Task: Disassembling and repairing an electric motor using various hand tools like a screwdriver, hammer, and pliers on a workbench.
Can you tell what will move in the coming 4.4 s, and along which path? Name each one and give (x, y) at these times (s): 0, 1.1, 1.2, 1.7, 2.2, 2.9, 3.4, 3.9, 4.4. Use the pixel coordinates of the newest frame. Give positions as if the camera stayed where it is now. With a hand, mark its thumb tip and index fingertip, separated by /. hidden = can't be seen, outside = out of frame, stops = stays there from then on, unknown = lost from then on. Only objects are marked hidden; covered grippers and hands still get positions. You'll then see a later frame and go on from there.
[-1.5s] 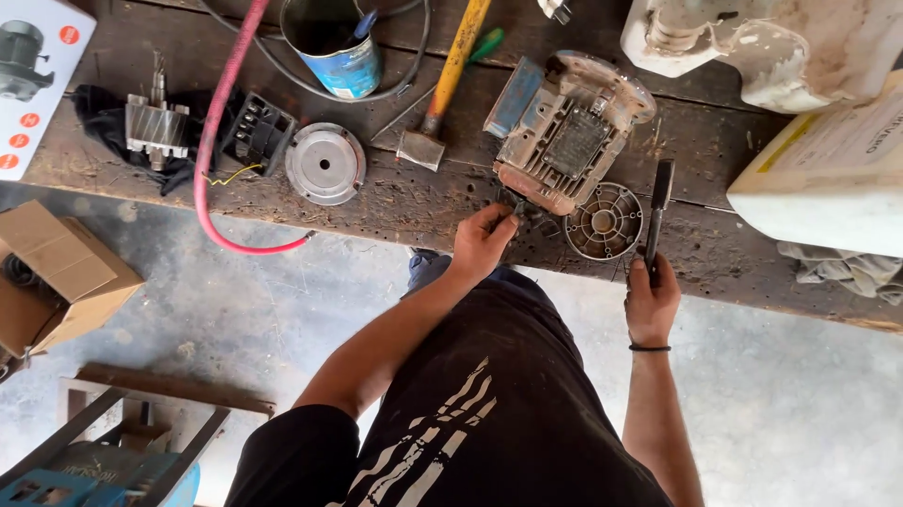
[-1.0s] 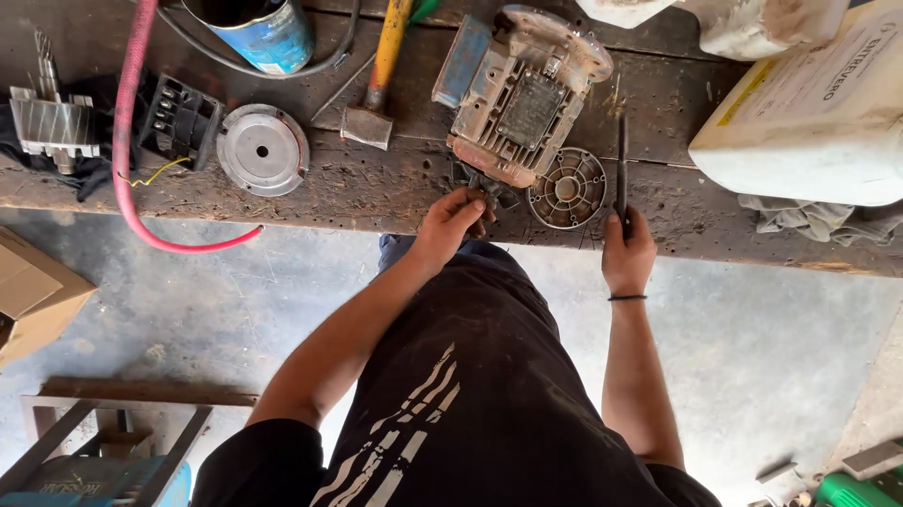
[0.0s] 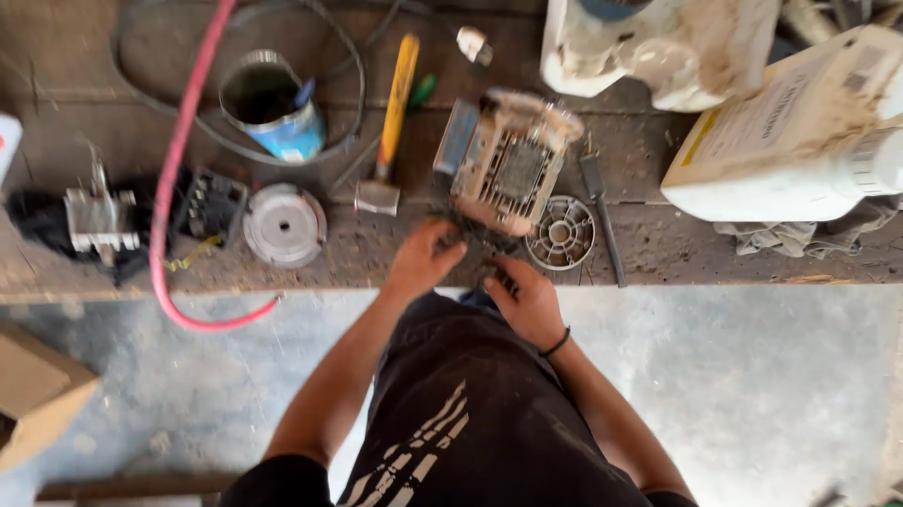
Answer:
red and dark blue handled pliers: hidden outside outside (607, 69) (561, 343) (589, 336) (512, 309) (512, 295) (523, 287)
left hand: (463, 246)/(458, 238) (417, 227)/(423, 227) (414, 225)/(419, 223) (420, 239)/(428, 231) (439, 252)/(445, 252) (469, 228)/(465, 234) (469, 228)/(457, 230) (465, 230)/(453, 231) (462, 230)/(449, 232)
right hand: (488, 277)/(491, 258) outside outside (605, 79)/(615, 82) (550, 370)/(552, 288) (573, 350)/(537, 317) (496, 319)/(513, 311) (496, 306)/(513, 301) (510, 299)/(531, 297)

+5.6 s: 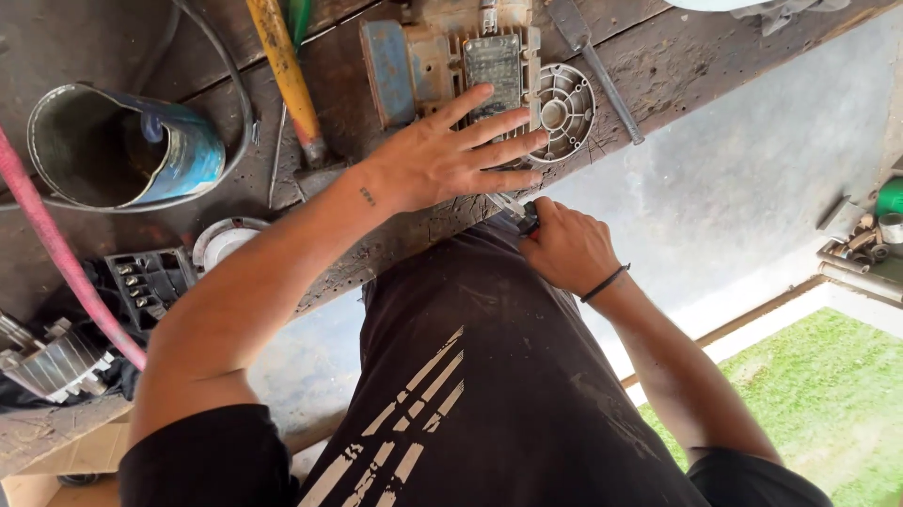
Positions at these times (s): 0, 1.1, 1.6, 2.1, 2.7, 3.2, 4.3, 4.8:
red and dark blue handled pliers: (529, 220) (528, 219) (521, 225) (515, 237) (512, 228) (502, 230) (514, 217) (574, 215)
left hand: (458, 152)/(536, 172) (488, 154)/(493, 170) (487, 155)/(500, 168) (484, 161)/(501, 172) (491, 158)/(501, 170) (484, 161)/(494, 172) (480, 161)/(487, 174) (472, 165)/(492, 176)
right hand: (529, 241)/(547, 233) (528, 239)/(546, 234) (519, 236)/(530, 241) (506, 252)/(495, 249) (506, 245)/(496, 240) (492, 246)/(496, 243) (513, 232)/(525, 231) (570, 231)/(564, 229)

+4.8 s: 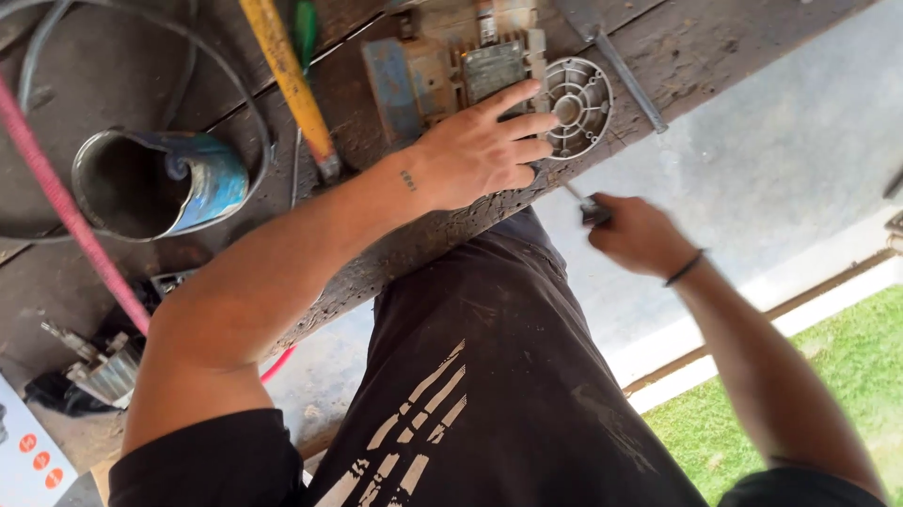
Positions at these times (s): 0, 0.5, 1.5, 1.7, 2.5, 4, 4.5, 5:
red and dark blue handled pliers: (597, 214) (543, 224) (577, 188) (574, 189) (572, 182) (546, 207) (540, 207) (536, 209)
rusty electric motor with fan: (476, 76) (471, 72) (502, 93) (508, 99) (501, 100) (495, 112) stops
left hand: (489, 172)/(509, 181) (518, 159)/(532, 170) (471, 193)/(451, 170) (477, 190)/(460, 166) (478, 189)/(464, 170) (480, 192)/(456, 181) (463, 183)/(451, 182) (483, 186)/(461, 195)
right hand: (592, 231)/(587, 228) (537, 244)/(533, 246) (582, 212)/(562, 197) (583, 211)/(559, 204) (576, 201)/(594, 192) (557, 231)/(551, 229) (551, 231)/(526, 231) (548, 234)/(537, 230)

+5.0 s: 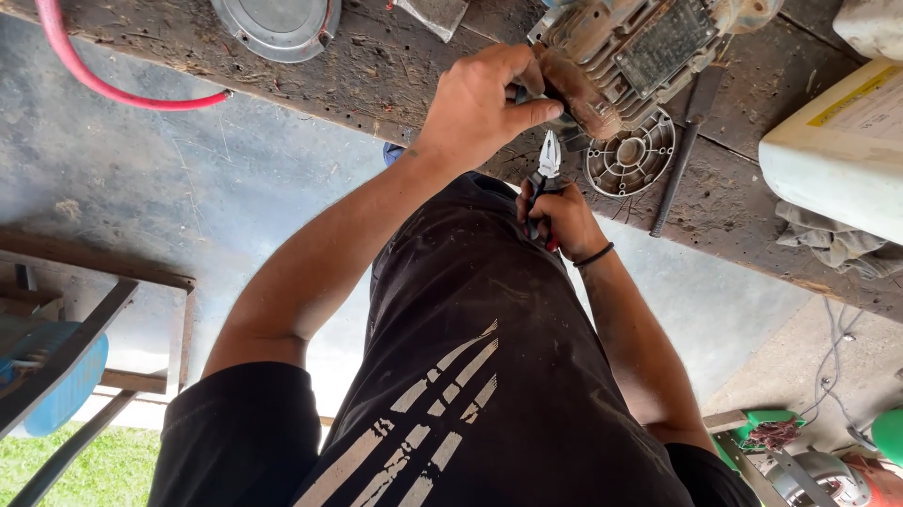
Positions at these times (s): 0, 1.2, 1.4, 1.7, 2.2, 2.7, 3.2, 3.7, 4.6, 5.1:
dark steel chisel: (683, 152) (683, 152) (683, 152) (683, 152) (683, 152) (683, 152) (683, 152) (683, 152) (600, 231) (253, 277)
red and dark blue handled pliers: (545, 187) (519, 215) (485, 231) (456, 250) (451, 247) (447, 239) (542, 191) (527, 170) (544, 167) (544, 167)
left hand: (555, 110)/(532, 96) (522, 130)/(516, 114) (517, 126)/(520, 129) (520, 125)/(518, 126) (518, 131)/(507, 129) (527, 127)/(525, 129) (528, 129)/(513, 100) (522, 129)/(513, 78) (456, 260)/(484, 262) (288, 271)/(330, 276)
right hand: (534, 216)/(526, 206) (513, 253)/(509, 219) (464, 266)/(468, 230) (430, 281)/(437, 245) (421, 282)/(429, 247) (424, 275)/(429, 242) (536, 219)/(563, 207) (511, 199)/(555, 158) (561, 272)/(539, 273) (406, 161)/(416, 161)

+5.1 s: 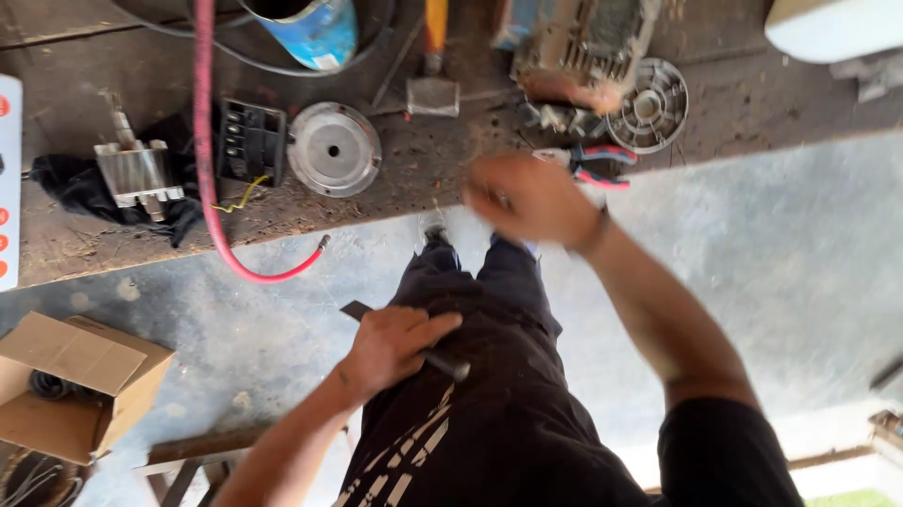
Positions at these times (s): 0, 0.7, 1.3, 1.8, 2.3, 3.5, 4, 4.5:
dark steel chisel: (406, 342) (405, 347) (681, 232) (673, 192) (653, 203) (617, 228) (611, 227) (609, 221)
yellow-handled hammer: (435, 35) (475, 65) (601, 368) (461, 357) (504, 349) (479, 273) (465, 278) (460, 275)
left hand: (427, 329)/(459, 317) (480, 382)/(458, 365) (558, 290)/(533, 271) (567, 243)/(534, 239) (551, 225)/(524, 231) (540, 233)/(515, 223) (538, 228)/(515, 218) (535, 226)/(512, 217)
right hand: (473, 200)/(480, 197) (471, 66)/(484, 59) (570, 357)/(573, 376) (443, 328)/(457, 342) (487, 311)/(485, 328) (457, 250)/(447, 259) (443, 254)/(436, 260) (440, 253)/(427, 260)

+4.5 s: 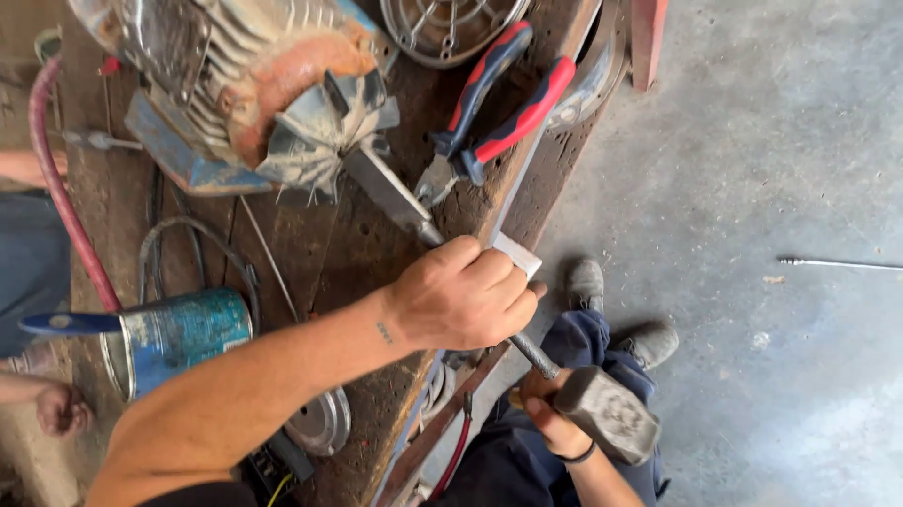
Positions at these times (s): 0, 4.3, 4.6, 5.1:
yellow-handled hammer: (581, 408) (628, 485) (632, 455) (627, 495)
left hand: (546, 282)/(496, 311) (536, 277)/(470, 297) (527, 277)/(462, 294) (530, 250)/(465, 277)
right hand: (529, 399)/(534, 414) (590, 467)/(580, 470) (592, 452)/(590, 454) outside/(582, 453)

